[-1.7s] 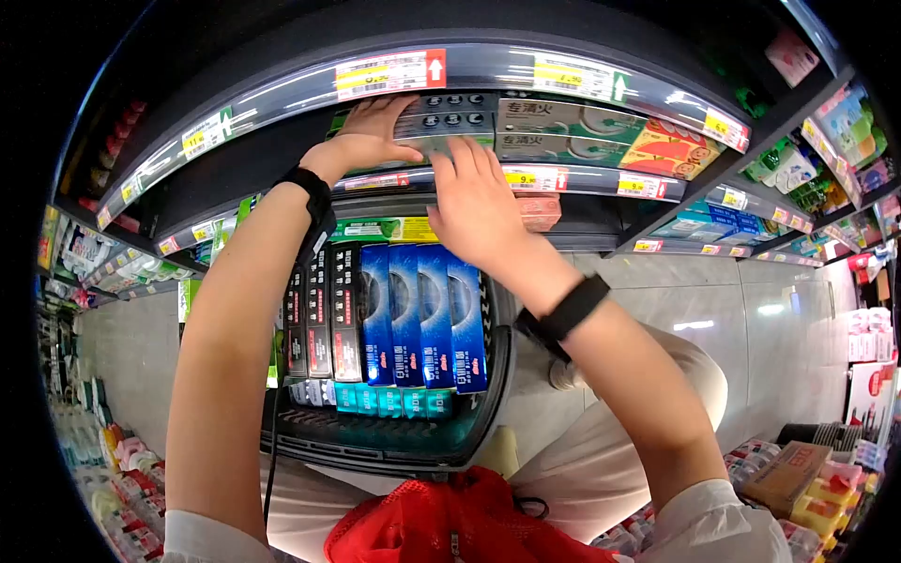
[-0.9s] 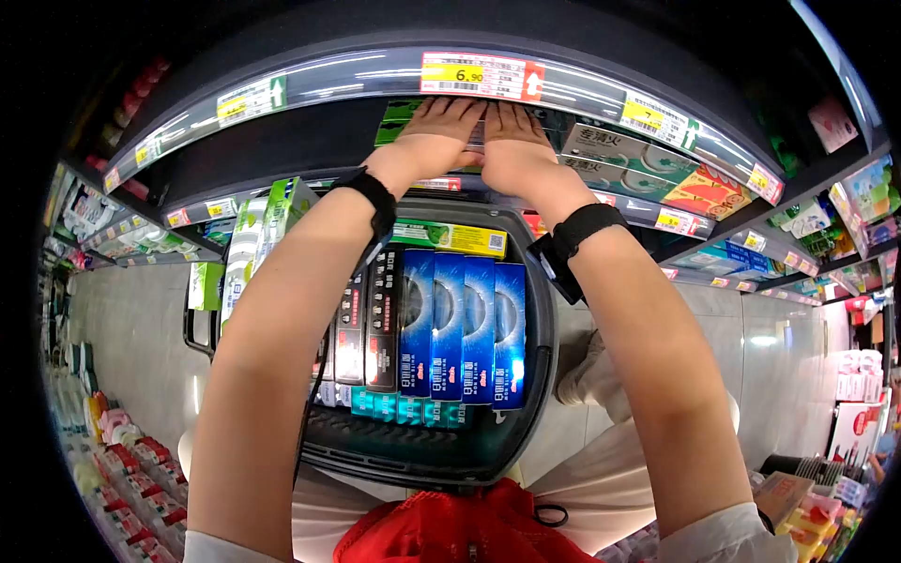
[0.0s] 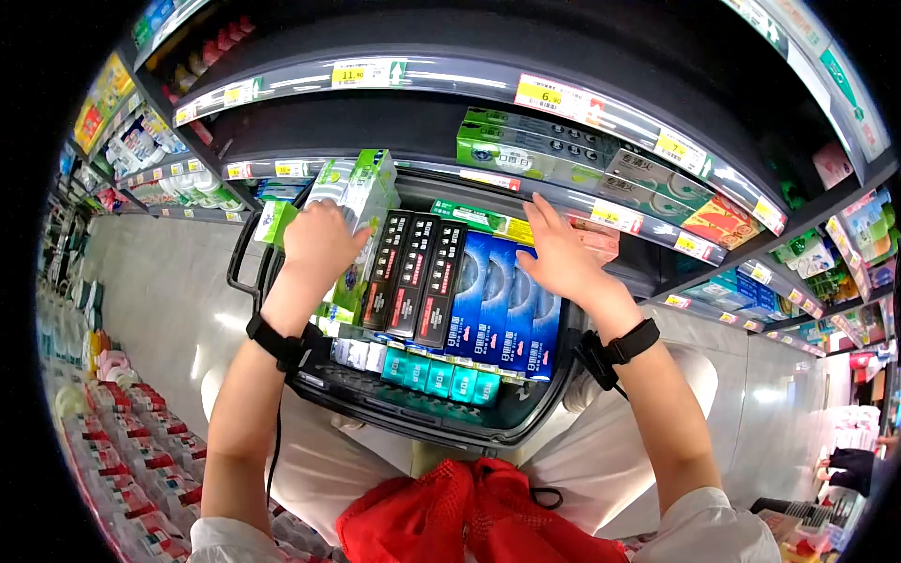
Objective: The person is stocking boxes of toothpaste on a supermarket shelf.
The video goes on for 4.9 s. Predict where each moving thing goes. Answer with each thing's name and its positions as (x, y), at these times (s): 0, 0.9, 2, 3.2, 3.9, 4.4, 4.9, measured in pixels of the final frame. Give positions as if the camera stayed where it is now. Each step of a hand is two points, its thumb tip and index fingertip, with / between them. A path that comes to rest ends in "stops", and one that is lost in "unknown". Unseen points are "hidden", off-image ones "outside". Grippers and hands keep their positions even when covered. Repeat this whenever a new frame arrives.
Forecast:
green and silver toothpaste box: (360, 229) (475, 292) (498, 271) (492, 243) (469, 245) (467, 257) (460, 271)
left hand: (364, 224)/(326, 214) (436, 268)/(439, 278) (449, 316)/(452, 265) (418, 265)/(417, 216) (410, 251)/(397, 210) (404, 240)/(401, 226) (366, 204)/(395, 230)
right hand: (524, 252)/(532, 204) (535, 239)/(522, 232) (560, 207)/(551, 197) (587, 182)/(572, 180) (566, 214)/(549, 203) (562, 210)/(544, 212) (545, 216)/(526, 225)

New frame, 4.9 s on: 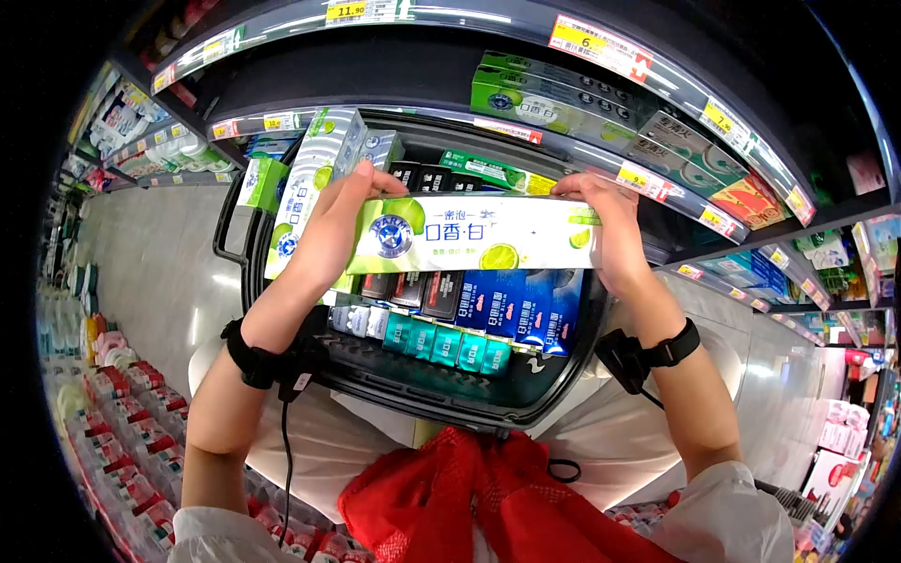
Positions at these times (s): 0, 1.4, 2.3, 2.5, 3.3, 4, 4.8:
green and silver toothpaste box: (476, 234) (480, 236) (510, 252) (556, 220) (641, 115) (600, 100) (565, 85)
left hand: (366, 157)/(402, 187) (375, 176)/(403, 194) (452, 278)/(474, 218) (477, 231)/(511, 176) (547, 109)/(579, 77) (581, 115)/(582, 57) (597, 89)/(583, 52)

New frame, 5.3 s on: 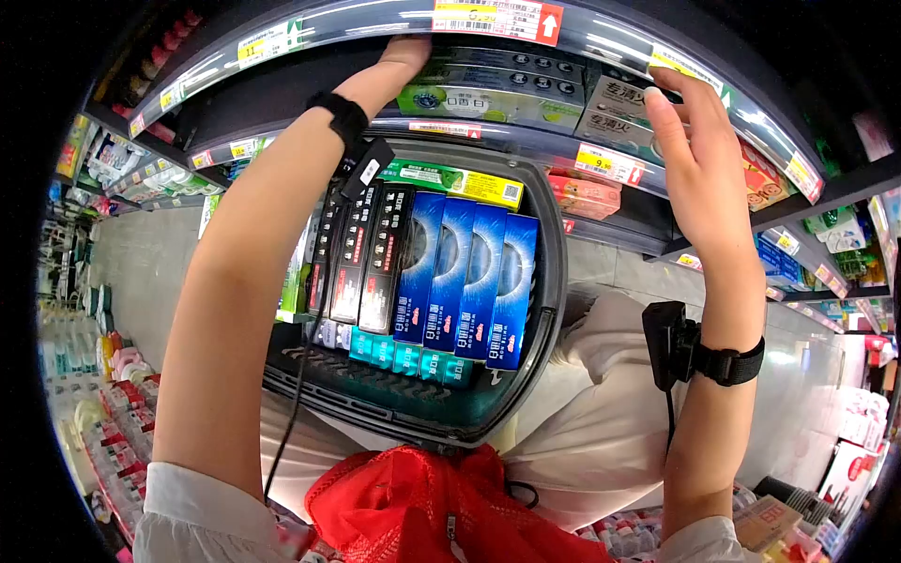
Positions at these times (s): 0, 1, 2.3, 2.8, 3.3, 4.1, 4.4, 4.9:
green and silver toothpaste box: hidden hidden (269, 216) (345, 203) (420, 213) (390, 224) (384, 222) (401, 228)
left hand: (441, 4)/outside (460, 35)/(440, 25) (279, 199)/(250, 155) (346, 192)/(328, 122) (364, 259)/(341, 158) (259, 200)/(306, 212) (257, 197)/(313, 208) (280, 201)/(325, 210)
right hand: (647, 94)/(660, 74) (651, 121)/(664, 99) (510, 151)/(532, 119) (402, 138)/(414, 144) (482, 197)/(476, 151) (512, 137)/(486, 154) (500, 141)/(482, 157) (515, 151)/(494, 159)

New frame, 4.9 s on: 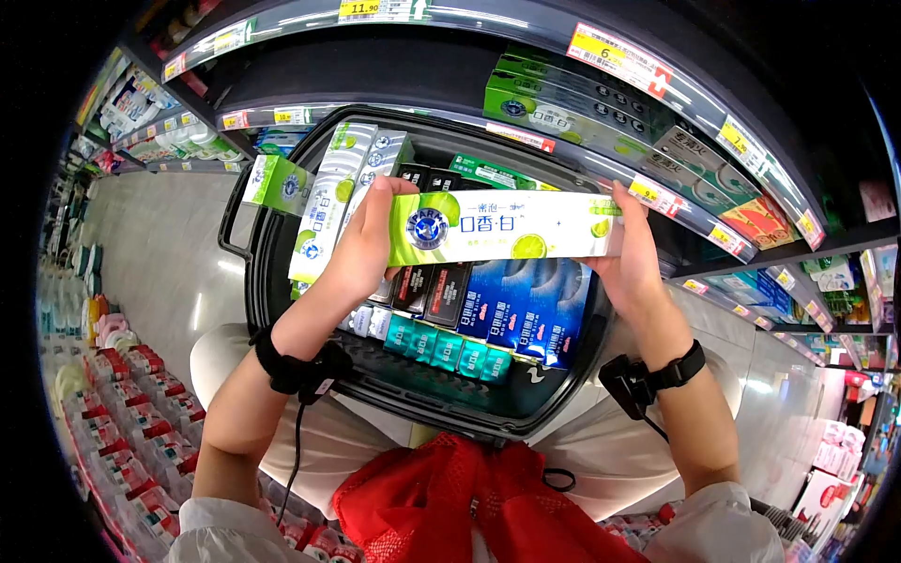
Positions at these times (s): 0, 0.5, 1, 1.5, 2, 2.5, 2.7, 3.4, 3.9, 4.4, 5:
green and silver toothpaste box: (503, 227) (504, 228) (508, 229) (506, 228) (506, 228) (508, 227) (508, 219) (507, 186) (503, 176) (539, 252) (527, 250)
left hand: (378, 174)/(413, 193) (381, 173)/(413, 196) (384, 180)/(400, 192) (382, 179)/(398, 195) (386, 180)/(397, 195) (388, 180)/(405, 197) (389, 172)/(408, 184) (419, 222)/(434, 149) (399, 200)/(389, 120) (482, 309)/(482, 254) (491, 317)/(496, 278)
right hand: (619, 181)/(589, 180) (619, 183)/(589, 183) (622, 187)/(595, 187) (617, 182)/(592, 182) (628, 180)/(594, 181) (625, 180)/(605, 177) (629, 179)/(603, 173) (610, 172)/(596, 168) (626, 165)/(608, 154) (617, 164)/(593, 152) (548, 199)/(535, 184)

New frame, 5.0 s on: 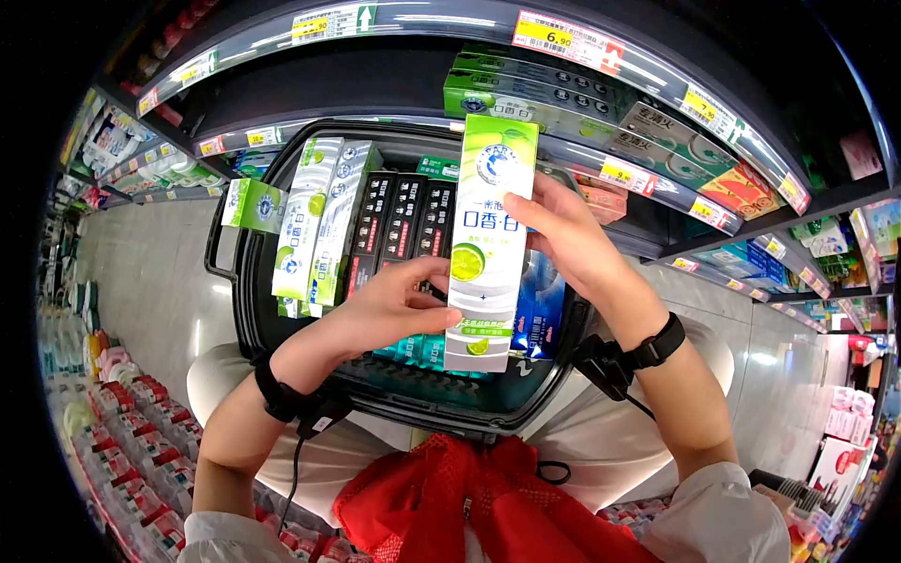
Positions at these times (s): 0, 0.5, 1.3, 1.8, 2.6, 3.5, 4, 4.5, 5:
green and silver toothpaste box: (490, 243) (491, 243) (462, 177) (470, 216) (500, 227) (554, 93) (553, 84) (544, 72) (538, 61)
left hand: (460, 313)/(465, 274) (424, 247)/(468, 262) (331, 171)/(387, 178) (386, 228)/(378, 175) (493, 240)/(517, 195) (518, 108)/(536, 75) (533, 99)/(549, 73) (572, 47)/(556, 30) (491, 43)/(483, 18)
right hand: (503, 190)/(494, 177) (573, 147)/(529, 152) (594, 145)/(558, 163) (548, 240)/(564, 187) (560, 259)/(566, 209) (616, 232)/(648, 181) (594, 232)/(619, 182) (576, 233)/(593, 179) unknown

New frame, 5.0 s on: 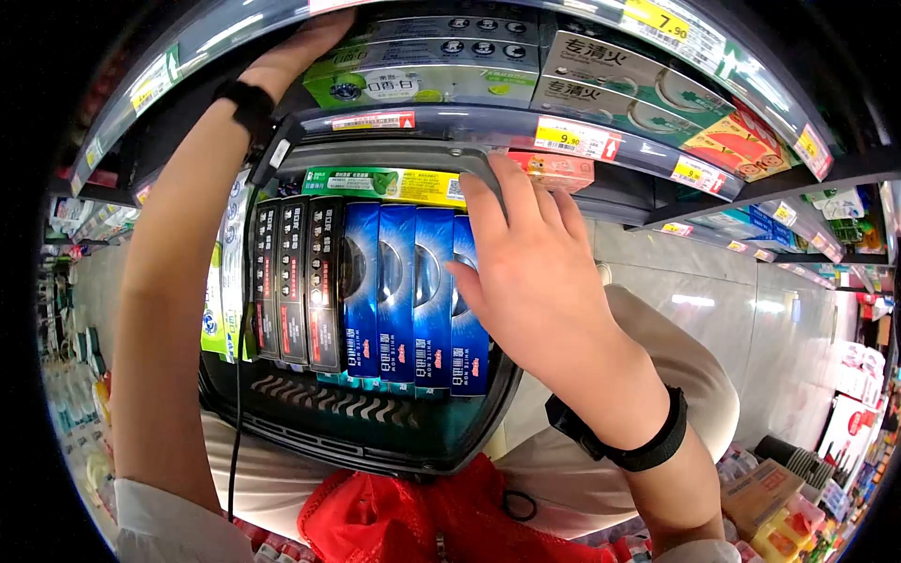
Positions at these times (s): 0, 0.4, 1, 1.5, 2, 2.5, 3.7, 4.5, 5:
green and silver toothpaste box: (145, 291) (145, 291) (145, 291) (129, 268) (59, 309) (144, 245) (129, 244) (74, 271) (120, 221)
left hand: (358, 11)/outside (325, 25)/outside (169, 263)/(152, 226) (138, 254)/(129, 217) (72, 247)/(74, 224) (138, 224)/(171, 202) (151, 240)/(113, 219) (127, 226)/(81, 253) (141, 211)/(124, 175)

